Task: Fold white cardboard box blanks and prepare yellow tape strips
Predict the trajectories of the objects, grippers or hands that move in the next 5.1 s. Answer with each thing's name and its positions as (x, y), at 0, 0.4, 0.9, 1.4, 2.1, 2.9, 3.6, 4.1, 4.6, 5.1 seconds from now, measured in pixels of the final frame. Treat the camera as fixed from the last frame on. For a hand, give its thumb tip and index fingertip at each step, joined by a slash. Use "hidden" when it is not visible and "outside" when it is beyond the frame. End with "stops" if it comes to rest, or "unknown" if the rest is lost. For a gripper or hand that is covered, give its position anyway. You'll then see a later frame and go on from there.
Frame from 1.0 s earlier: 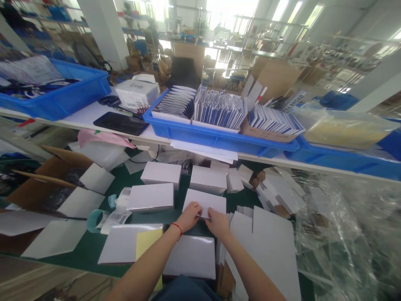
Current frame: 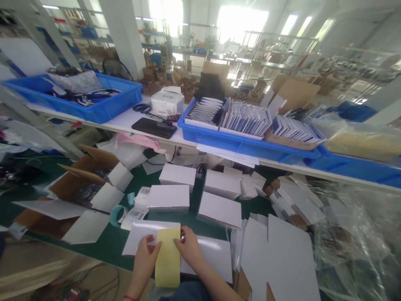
yellow sticker backing sheet: (168, 257) (167, 255) (155, 261) (153, 266) (163, 184) stops
left hand: (160, 240)/(153, 238) (155, 235)/(154, 231) (154, 231)/(153, 242) (152, 233)/(151, 245) (144, 205)/(143, 207) (145, 260)/(142, 255) (150, 259)/(145, 253) stops
right hand: (178, 242)/(178, 234) (174, 229)/(175, 233) (165, 233)/(162, 234) (163, 235)/(161, 241) (191, 236)/(194, 239) (153, 262)/(158, 264) (158, 252)/(161, 255) (156, 257)/(155, 259) (156, 256)/(154, 258) (154, 256)/(160, 251)

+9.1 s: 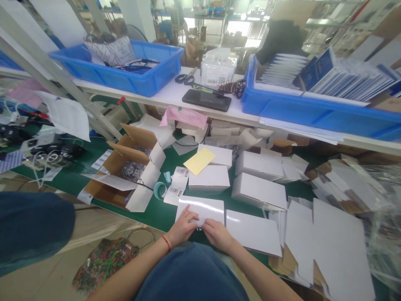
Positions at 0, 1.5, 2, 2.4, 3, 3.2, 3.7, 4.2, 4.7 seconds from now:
left hand: (195, 225)/(196, 230) (193, 226)/(193, 227) (193, 227)/(192, 227) (193, 227)/(192, 228) (194, 226)/(193, 227) (193, 227)/(193, 227) (196, 226)/(195, 227) (195, 221)/(194, 221) (191, 213)/(192, 211)
right hand: (204, 228)/(203, 233) (201, 232)/(201, 231) (200, 228)/(200, 231) (201, 227)/(200, 232) (201, 229)/(200, 233) (201, 228)/(200, 233) (203, 228)/(204, 228) (206, 223)/(208, 225) (214, 223)/(211, 220)

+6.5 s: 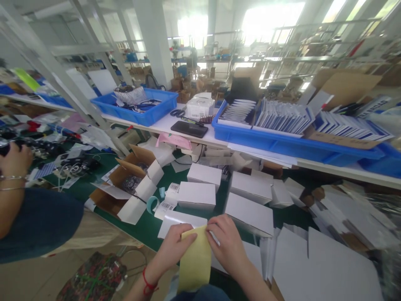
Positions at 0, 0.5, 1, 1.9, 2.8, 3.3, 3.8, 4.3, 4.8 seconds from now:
yellow sticker backing sheet: (195, 258) (190, 177) (183, 173) stops
left hand: (195, 235)/(187, 244) (189, 199)/(185, 200) (223, 280)/(222, 261) (229, 274)/(224, 264) (229, 275)/(224, 264) (227, 275)/(223, 264) stops
right hand: (208, 229)/(206, 234) (259, 249)/(257, 251) (251, 265)/(251, 269) (235, 275)/(235, 276) (239, 275)/(239, 276) (235, 275)/(236, 277) (238, 275)/(235, 278) (236, 278)/(237, 276) (238, 274)/(244, 287)

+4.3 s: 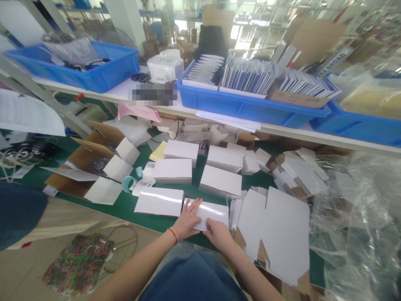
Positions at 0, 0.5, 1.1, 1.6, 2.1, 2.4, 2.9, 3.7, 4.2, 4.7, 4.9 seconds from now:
left hand: (200, 232)/(197, 225) (199, 233)/(197, 225) (169, 201)/(169, 198) (160, 183)/(163, 165) (150, 218)/(157, 196) stops
right hand: (208, 233)/(208, 232) (209, 231)/(213, 238) (207, 209)/(211, 217) (173, 180)/(174, 176) (165, 212)/(165, 208) (158, 220)/(159, 214) (157, 217)/(158, 220) (161, 217)/(159, 217) (163, 216)/(158, 218) (165, 218)/(159, 216) (164, 216)/(161, 212)

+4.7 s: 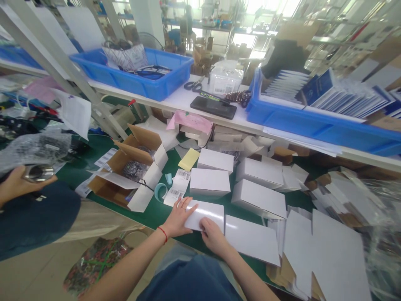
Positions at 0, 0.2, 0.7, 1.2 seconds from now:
left hand: (190, 232)/(198, 205) (190, 231)/(198, 205) (194, 228)/(198, 204) (189, 220)/(196, 204)

